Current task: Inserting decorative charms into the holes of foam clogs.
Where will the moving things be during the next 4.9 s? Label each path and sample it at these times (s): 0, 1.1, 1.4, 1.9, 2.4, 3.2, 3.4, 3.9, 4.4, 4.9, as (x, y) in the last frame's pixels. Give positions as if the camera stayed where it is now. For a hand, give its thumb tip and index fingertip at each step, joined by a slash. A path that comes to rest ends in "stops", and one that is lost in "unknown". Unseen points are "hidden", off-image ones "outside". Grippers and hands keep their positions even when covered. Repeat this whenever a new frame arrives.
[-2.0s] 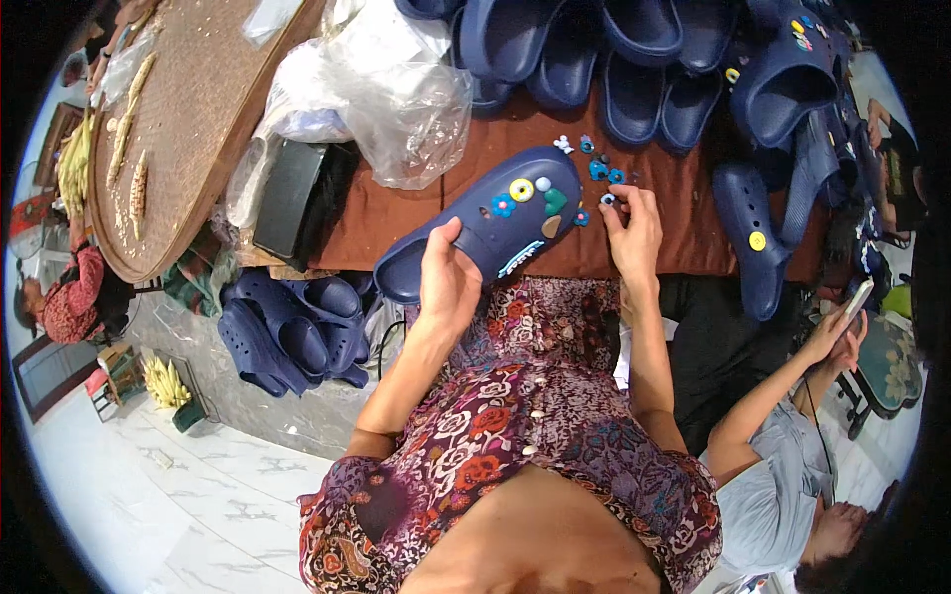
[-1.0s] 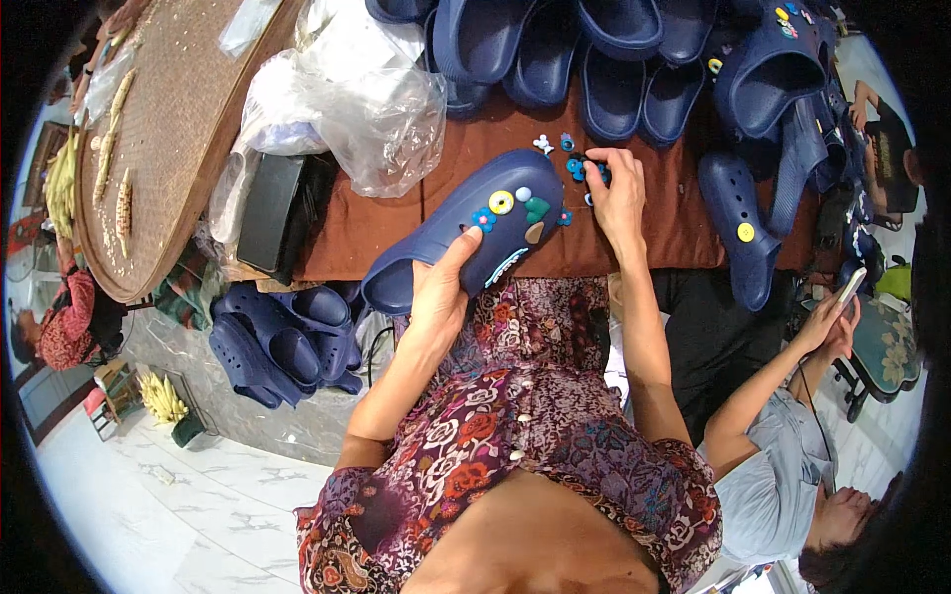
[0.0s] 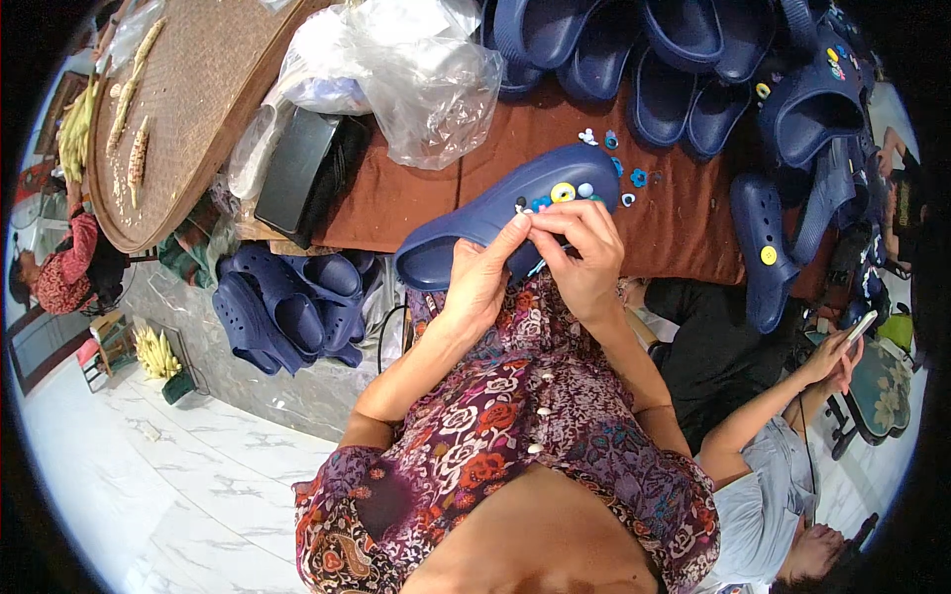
navy clog with Juice charm: (502, 217) (498, 214) (496, 215) (491, 213) (483, 225) (495, 178) (520, 143) (643, 104) outside hidden
black and white charm: (522, 206) (504, 211) (505, 205) (502, 207) (501, 195) (474, 169) (461, 131) hidden hidden hidden
left hand: (517, 216)/(523, 216) (507, 218)/(505, 214) (503, 210)/(507, 206) (512, 217)/(504, 199) (504, 202)/(506, 192) (496, 175)/(491, 152) (487, 133)/(510, 114) (635, 47)/(665, 59) (576, 218)/(584, 197) (558, 248)/(568, 235)
right hand: (535, 231)/(538, 215) (529, 246)/(525, 223) (545, 249)/(543, 230) (533, 224)/(534, 196) (529, 208)/(524, 188) (527, 175)/(566, 118) (546, 205)/(625, 147) (573, 229)/(620, 195) (798, 65)/(786, 49) unknown

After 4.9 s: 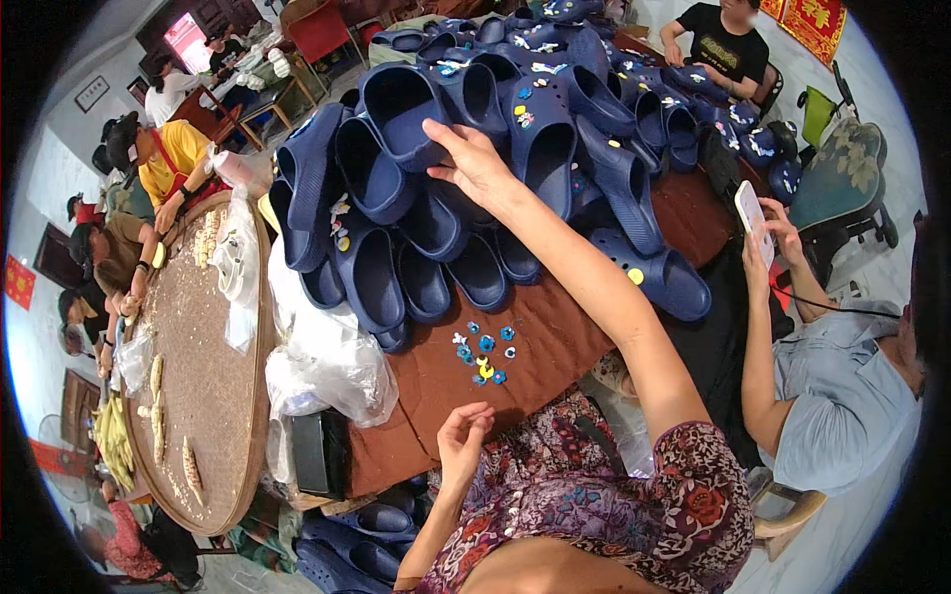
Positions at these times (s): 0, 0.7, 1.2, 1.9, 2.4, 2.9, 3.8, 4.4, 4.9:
navy clog with Juice charm: (404, 116) (378, 204) stops
navy clog with yellow button charm: (654, 276) (654, 276) (642, 277) (591, 327) (531, 365) (444, 419) (436, 413) stops
blue flower charm: hidden hidden hidden hidden hidden (465, 349) (465, 349) (448, 359) (372, 377)
left hand: (481, 418)/(483, 406) (486, 416)/(488, 405) (510, 342)/(511, 327) (576, 353)/(554, 323) (524, 397)/(505, 348) (436, 453)/(408, 417) (417, 447)/(391, 430) (419, 408)/(429, 390) (402, 411)/(412, 387)
right hand: (426, 123)/(429, 129) (524, 251)/(520, 240) (639, 289)/(663, 262) (597, 332)/(607, 311) (542, 403)/(547, 364) (495, 367)/(486, 346) (519, 312)/(512, 307) (504, 347)/(498, 336) (444, 356)/(441, 348)

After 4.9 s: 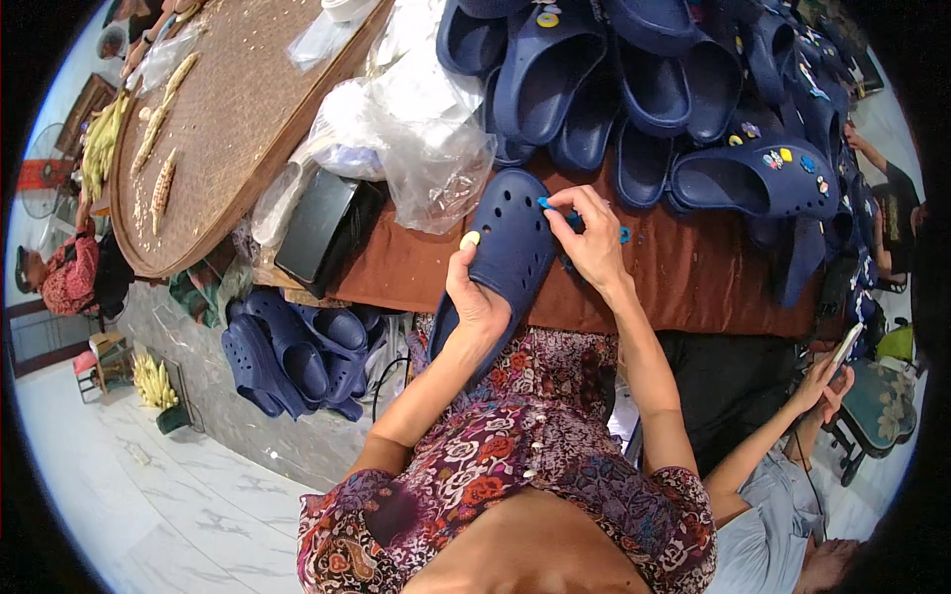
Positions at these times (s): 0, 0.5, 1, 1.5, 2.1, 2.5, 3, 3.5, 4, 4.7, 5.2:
blue flower charm: (544, 202) (507, 206) (597, 215) (639, 244) (563, 260) (563, 254) (614, 222) (558, 240) (554, 241) (535, 223) (528, 222)
left hand: (469, 243)/(491, 220) (476, 249)/(493, 234) (490, 259)/(510, 247) (486, 254)/(510, 243) (519, 258)/(514, 239) (520, 266)/(517, 242) (499, 238)/(512, 230) (512, 263)/(508, 244) (519, 275)/(512, 251) (485, 251)/(502, 235) (500, 268)/(505, 241)
right hand: (554, 214)/(558, 203) (538, 220)/(541, 208) (552, 234)/(560, 225) (557, 230)/(563, 217) (547, 258)/(546, 244) (556, 251)/(555, 238) (610, 229)/(610, 223) (551, 250)/(551, 237) (549, 255)/(551, 241) (599, 248)/(595, 237) (615, 266)/(620, 257)

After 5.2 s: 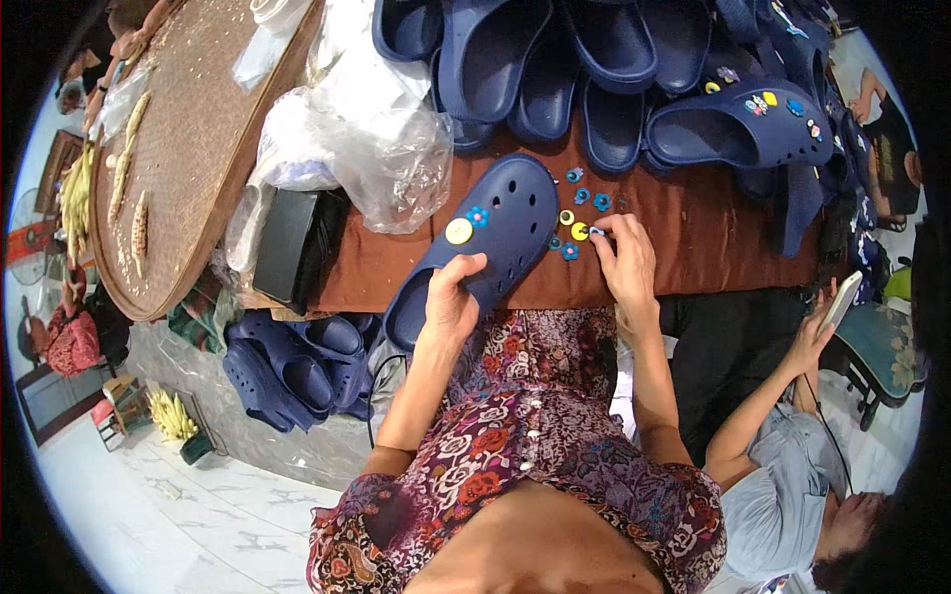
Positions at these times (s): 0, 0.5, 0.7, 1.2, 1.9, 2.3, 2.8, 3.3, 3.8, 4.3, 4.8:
blue flower charm: (477, 217) (478, 217) (481, 217) (500, 225) (519, 247) (485, 232) (437, 228) (476, 228) (490, 229) (502, 233) (482, 214)
white heart charm: (596, 232) (534, 202) (505, 199) (516, 209) (533, 225) (506, 212) (454, 208) (494, 211) (508, 211) (520, 214) (501, 199)
yellow ring charm: (580, 230) (580, 230) (580, 230) (580, 230) (580, 230) (580, 230) (580, 230) (578, 224) (526, 193) (533, 191) (511, 182)
left hand: (474, 256)/(477, 226) (482, 256)/(487, 223) (484, 258)/(490, 224) (511, 275)/(505, 242) (518, 303)/(508, 258) (490, 286)/(487, 237) (444, 278)/(450, 230) (479, 277)/(489, 235) (498, 279)/(502, 240) (508, 282)/(504, 244) (486, 261)/(488, 266)
right hand: (600, 234)/(603, 225) (533, 209)/(539, 198) (509, 205)/(510, 194) (522, 212)/(522, 201) (528, 226)/(543, 156) (541, 205)/(562, 161) (593, 223)/(593, 213) (587, 232)/(586, 218) (534, 201)/(539, 186) (535, 198)/(540, 179) (515, 182)/(524, 167)

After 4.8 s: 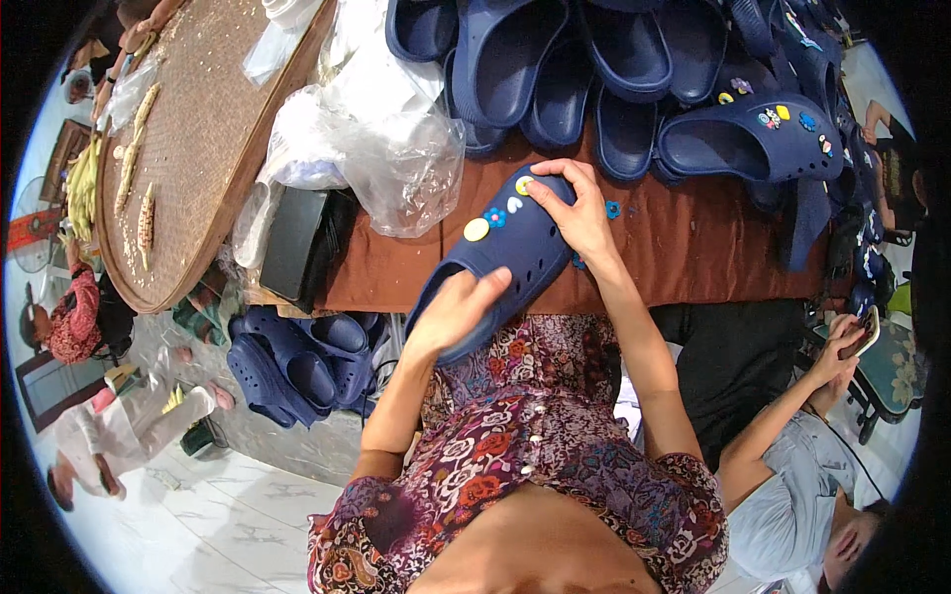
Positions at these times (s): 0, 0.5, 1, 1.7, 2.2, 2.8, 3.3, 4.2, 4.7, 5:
blue flower charm: (495, 217) (492, 217) (490, 218) (493, 220) (493, 221) (493, 232) (459, 229) (477, 227) (487, 229) hidden
white heart charm: (514, 203) (511, 209) (509, 204) (510, 206) (510, 207) (512, 215) (471, 210) (488, 206) (490, 207) hidden
yellow ring charm: (525, 186) (522, 188) (522, 185) (523, 187) (520, 189) (522, 193) (474, 185) (486, 182) stops
white bunny charm: (559, 182) (559, 182) (559, 182) (559, 182) (559, 182) (559, 182) (559, 182) (559, 182) (564, 181) (520, 184)
left hand: (497, 265)/(498, 269) (512, 184)/(502, 168) (515, 183)/(513, 176) (517, 184)/(513, 176) (514, 181)/(522, 172) (511, 257)/(492, 189) (478, 243)/(452, 191) (492, 228)/(464, 192) (481, 220)/(462, 187) (495, 207)/(475, 168)
right hand: (528, 186)/(538, 171) (526, 192)/(538, 173) (532, 187)/(538, 169) (527, 188)/(531, 167) (524, 185)/(532, 162) (603, 211)/(605, 199) (577, 228)/(582, 210) (584, 191)/(586, 180) (565, 186)/(568, 177) (526, 189)/(527, 178)

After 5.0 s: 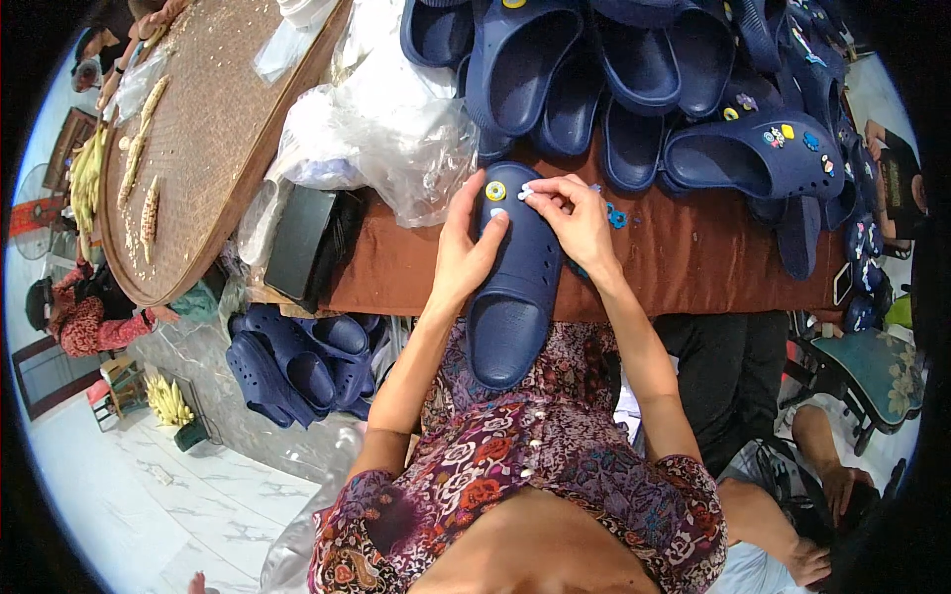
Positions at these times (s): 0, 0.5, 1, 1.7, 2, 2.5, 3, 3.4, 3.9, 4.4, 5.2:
blue flower charm: (584, 268) (584, 268) (584, 268) (584, 268) (584, 268) (588, 268) (568, 224) (545, 216) stops
left hand: (500, 215)/(481, 176) (517, 194)/(500, 158) (507, 184)/(500, 159) (484, 221)/(476, 186) (487, 223)/(474, 184) (475, 217)/(474, 188) (493, 216)/(476, 180) (508, 225)/(479, 176) (512, 226)/(479, 174) (512, 227)/(479, 174) (495, 230)/(473, 190)
right hand: (530, 198)/(532, 188) (532, 195)/(536, 183) (523, 195)/(526, 167) (519, 194)/(537, 167) (567, 187)/(572, 171) (584, 274)/(593, 263) (570, 225)/(570, 216) (549, 213)/(546, 200) (542, 214)/(548, 180) (542, 217)/(545, 181) (623, 219)/(620, 209)

